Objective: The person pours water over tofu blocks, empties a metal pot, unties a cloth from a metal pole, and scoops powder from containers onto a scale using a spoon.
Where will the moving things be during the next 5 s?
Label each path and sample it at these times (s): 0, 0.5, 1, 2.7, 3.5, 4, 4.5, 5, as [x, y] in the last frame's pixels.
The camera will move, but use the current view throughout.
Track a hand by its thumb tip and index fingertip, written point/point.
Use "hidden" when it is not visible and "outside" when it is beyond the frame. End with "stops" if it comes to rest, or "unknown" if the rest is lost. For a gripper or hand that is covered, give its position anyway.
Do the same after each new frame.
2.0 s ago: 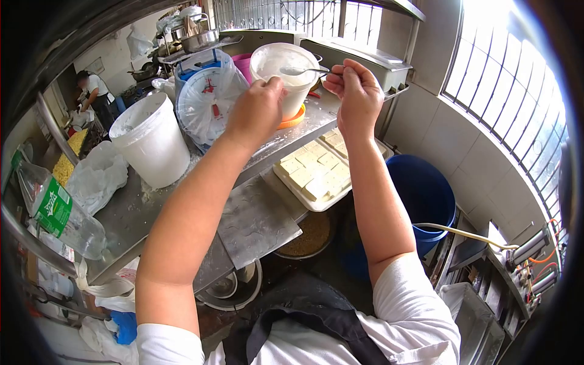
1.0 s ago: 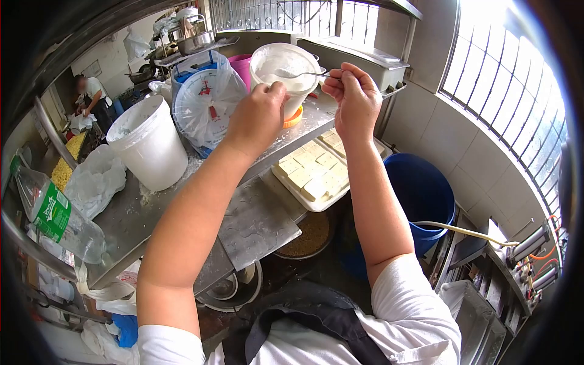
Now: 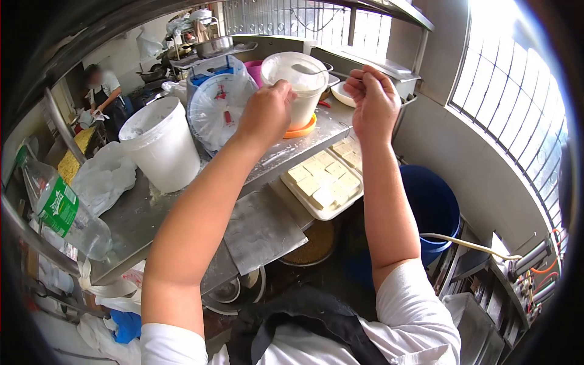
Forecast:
metal spoon: [324, 71] [253, 16] [300, 28] [326, 94] [304, 32] [238, 25] [259, 28] [285, 33]
translucent tub of cream-colored powder: [297, 89] [291, 92] [297, 90] [311, 92] [295, 94] [258, 99] stops
left hand: [291, 91]/[289, 91] [288, 90]/[285, 88] [296, 102]/[291, 98] [307, 116]/[303, 111] [293, 93]/[286, 74] [172, 131]/[150, 111] [135, 134]/[113, 116] [152, 148]/[123, 119]
right hand: [369, 71]/[363, 66] [300, 2]/outside [346, 30]/[337, 20] [369, 93]/[364, 86] [351, 26]/[344, 20] [273, 3]/[266, 1] [272, 6]/[260, 4] [338, 36]/[331, 27]

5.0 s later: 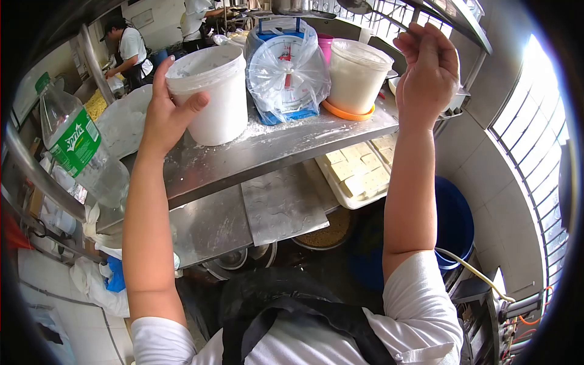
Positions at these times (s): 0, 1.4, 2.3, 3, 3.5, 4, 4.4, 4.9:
metal spoon: [379, 14] [243, 52] [271, 68] [285, 48] outside outside outside outside
white plastic tub of white powder: [210, 95] [213, 87] [220, 87] [215, 92] [208, 97] stops
left hand: [204, 92]/[172, 58] [226, 117]/[179, 64] [236, 120]/[188, 62] [228, 110]/[180, 58] [215, 101]/[168, 68] [214, 98]/[167, 65] [216, 98]/[168, 64] [205, 75]/[155, 43]
right hand: [430, 35]/[425, 25] [285, 33]/[272, 26] [326, 59]/[313, 48] [333, 37]/[322, 28] outside outside outside outside

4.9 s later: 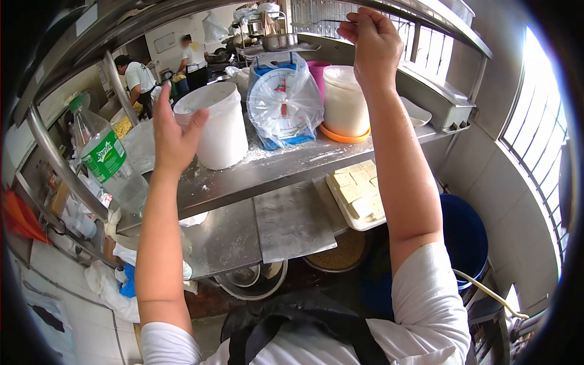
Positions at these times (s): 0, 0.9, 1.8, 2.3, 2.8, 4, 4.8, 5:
small steel bowl: [279, 42] [283, 38] [348, 355] outside outside outside [275, 33] [272, 39]
left hand: [207, 109]/[168, 82] [302, 41]/[276, 24] [336, 358]/[366, 319] [292, 347]/[292, 337] outside outside [288, 40]/[286, 17] [284, 24]/[265, 9]
right hand: [364, 13]/[355, 11] [402, 78]/[401, 72] [375, 357]/[359, 346] outside outside outside [339, 289]/[336, 289] [358, 255]/[355, 257]

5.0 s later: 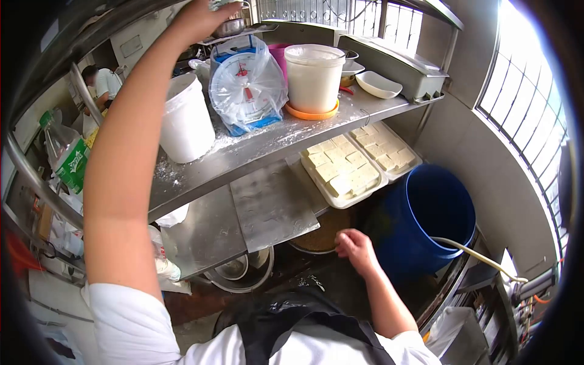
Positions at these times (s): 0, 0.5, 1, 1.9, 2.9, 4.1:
metal spoon: hidden [330, 54] [327, 46] [187, 99] [202, 84] [187, 45]
left hand: [238, 8]/outside [134, 105]/[132, 91] [170, 120]/[145, 93] [183, 134]/[149, 95] unknown
right hand: [340, 233]/[338, 235] [343, 54]/[341, 49] [350, 28]/[345, 27] [202, 72]/[197, 72] [238, 63]/[232, 57] [225, 19]/[215, 17]

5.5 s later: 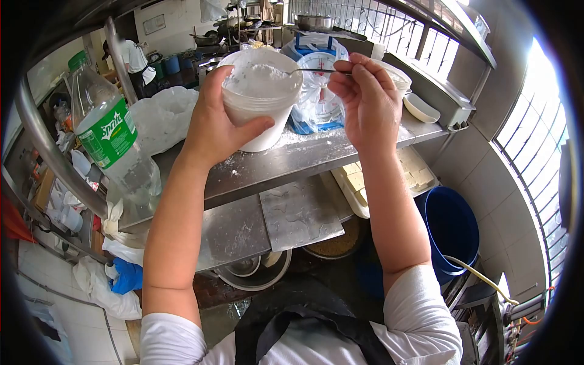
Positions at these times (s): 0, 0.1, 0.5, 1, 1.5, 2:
metal spoon: [306, 69] [311, 59] [346, 9] [379, 23] [391, 76] [395, 79]
left hand: [269, 122]/[231, 65] [269, 120]/[229, 64] [262, 112]/[222, 66] [259, 105]/[220, 69] stops
right hand: [361, 65]/[352, 56] [367, 54]/[358, 45] [390, 10]/outside [412, 30]/[406, 16] [408, 70]/[403, 66] [424, 79]/[417, 72]

